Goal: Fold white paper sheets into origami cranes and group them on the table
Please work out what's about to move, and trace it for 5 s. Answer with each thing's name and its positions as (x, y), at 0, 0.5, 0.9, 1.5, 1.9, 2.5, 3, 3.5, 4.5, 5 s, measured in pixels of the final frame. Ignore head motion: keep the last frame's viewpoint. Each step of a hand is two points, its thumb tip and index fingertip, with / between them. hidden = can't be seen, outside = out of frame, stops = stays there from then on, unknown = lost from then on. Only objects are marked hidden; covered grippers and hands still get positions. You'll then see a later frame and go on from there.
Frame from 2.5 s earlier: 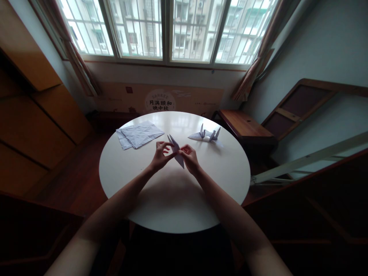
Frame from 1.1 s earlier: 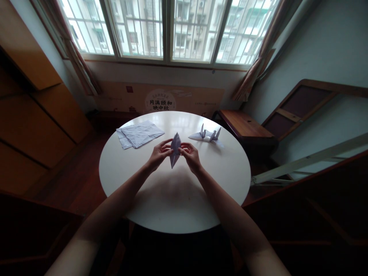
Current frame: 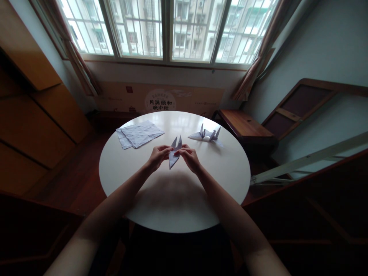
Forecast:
white paper crane: (175, 153) (176, 150) (174, 152) (170, 155) (171, 159) (168, 163) (167, 163) (167, 164) (170, 162) (175, 149)
left hand: (173, 149)/(173, 150) (176, 152)/(174, 145) (176, 151)/(173, 147) (175, 151)/(175, 150) (175, 156)/(175, 158) (176, 153)/(177, 156) (177, 152)/(177, 154) (177, 151)/(177, 152) (177, 155)/(178, 156) (175, 151)/(170, 149)
right hand: (178, 151)/(176, 153) (178, 148)/(180, 146) (175, 152)/(177, 150) (175, 152)/(176, 151) (180, 150)/(180, 147) (178, 152)/(178, 153) (176, 152)/(176, 152) (175, 151)/(178, 147) (178, 148)/(180, 149) (186, 143)/(186, 145)

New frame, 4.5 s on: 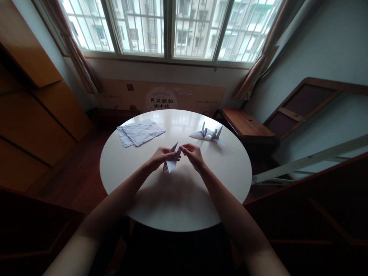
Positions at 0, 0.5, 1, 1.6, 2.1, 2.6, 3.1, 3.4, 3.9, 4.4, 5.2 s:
white paper crane: (171, 160) (176, 148) (178, 152) (179, 153) (184, 149) (185, 150) (195, 142) (202, 140) (199, 141) (201, 138) (201, 138)
creased white paper sheet: (143, 133) (143, 133) (143, 133) (143, 133) (143, 133) (143, 133) (143, 133) (143, 133) (144, 133) (144, 133) (177, 152)
left hand: (179, 154)/(179, 154) (176, 150)/(171, 148) (180, 155)/(179, 155) (180, 156)/(177, 159) (180, 155)/(179, 157) (179, 155)/(178, 158) (174, 150)/(173, 145) (161, 145)/(161, 140) (156, 147)/(150, 141) (156, 147)/(151, 141) (170, 163)/(172, 160)
right hand: (180, 147)/(181, 148) (187, 141)/(188, 144) (186, 141)/(180, 150) (179, 148)/(179, 147) (185, 143)/(184, 145) (186, 143)/(186, 144) (200, 137)/(203, 142) (214, 139)/(214, 140) (207, 139)/(208, 137) (190, 143)/(189, 143) (196, 138)/(193, 143)

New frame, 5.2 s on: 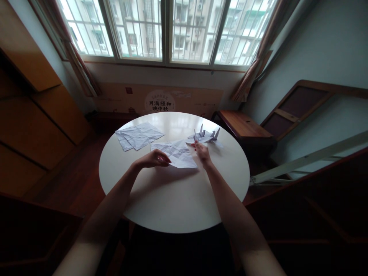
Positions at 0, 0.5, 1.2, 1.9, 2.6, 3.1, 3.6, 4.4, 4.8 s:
creased white paper sheet: (175, 153) (169, 153) (173, 156) (174, 162) (174, 161) (174, 161) (174, 159) (174, 155) (174, 149)
left hand: (169, 165)/(171, 162) (160, 146)/(156, 135) (152, 152)/(158, 152) (174, 161)/(175, 151) (159, 150)/(155, 147) (160, 155)/(156, 151) (162, 154)/(155, 143) (158, 151)/(162, 154) (160, 152)/(158, 154)
right hand: (194, 140)/(191, 145) (184, 155)/(185, 155) (195, 152)/(189, 151) (176, 156)/(176, 147) (184, 154)/(190, 150) (185, 154)/(190, 151) (183, 151)/(185, 144) (190, 151)/(187, 152) (188, 155)/(190, 158)

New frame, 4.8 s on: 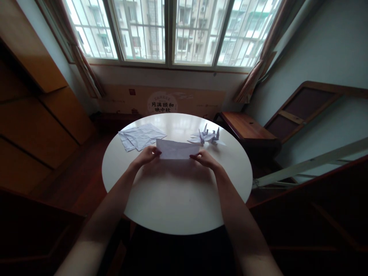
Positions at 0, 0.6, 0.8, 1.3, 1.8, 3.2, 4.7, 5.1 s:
creased white paper sheet: (176, 150) (178, 154) (176, 154) (174, 155) (174, 155) (172, 141) (175, 154) (176, 153)
left hand: (162, 153)/(160, 155) (172, 159)/(177, 153) (176, 165)/(179, 156) (175, 165)/(177, 161) (175, 163)/(177, 161) (165, 141)/(158, 132) (171, 158)/(173, 154) (170, 156)/(168, 152)
right hand: (190, 156)/(192, 159) (187, 157)/(184, 150) (179, 164)/(179, 155) (178, 166)/(176, 158) (179, 162)/(176, 157) (190, 147)/(195, 134) (183, 158)/(181, 156) (182, 158)/(182, 153)

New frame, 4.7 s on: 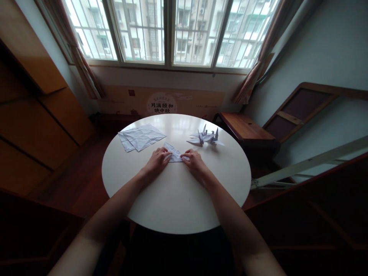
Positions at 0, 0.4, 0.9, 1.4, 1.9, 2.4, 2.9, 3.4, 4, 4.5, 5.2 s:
creased white paper sheet: (174, 154) (175, 154) (174, 154) (171, 150) (174, 146) (177, 148) (177, 156) (177, 155) (176, 156) (178, 159) (181, 162)
left hand: (171, 158)/(172, 155) (169, 157)/(168, 152) (167, 158)/(166, 150) unknown
right hand: (182, 158)/(180, 157) (181, 158)/(181, 153) (183, 156)/(178, 150) (181, 159)/(178, 158) (177, 157)/(176, 150) (175, 158)/(173, 158) (182, 154)/(182, 147) (178, 160)/(177, 159) (186, 159)/(179, 155) (183, 158)/(181, 155) (185, 156)/(182, 151)

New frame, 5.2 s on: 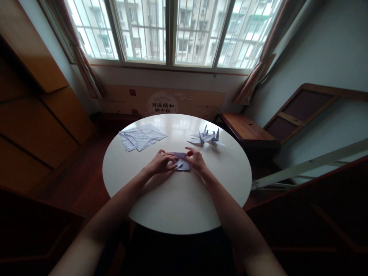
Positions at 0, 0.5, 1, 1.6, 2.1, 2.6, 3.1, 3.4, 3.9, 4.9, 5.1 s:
creased white paper sheet: (182, 162) (177, 162) (177, 158) (176, 158) (175, 159) (175, 160) (175, 157) (174, 157) (177, 164) (180, 156) (179, 157)
left hand: (176, 166)/(175, 166) (173, 161)/(176, 156) (175, 169)/(178, 165) (174, 154)/(175, 152) (169, 156)/(174, 153) (173, 161)/(177, 161) (175, 163)/(177, 161) (173, 160)/(171, 162) (172, 158)/(174, 156) (176, 164)/(177, 167) (172, 162)/(171, 164)
right hand: (185, 157)/(183, 151) (181, 166)/(177, 164) (178, 164)/(178, 163) (179, 157)/(178, 157) (183, 158)/(179, 154) (176, 161)/(177, 162) (180, 162)/(174, 160) (181, 161)/(177, 160) (181, 159)/(180, 155) (185, 154)/(184, 152) (181, 155)/(185, 157)

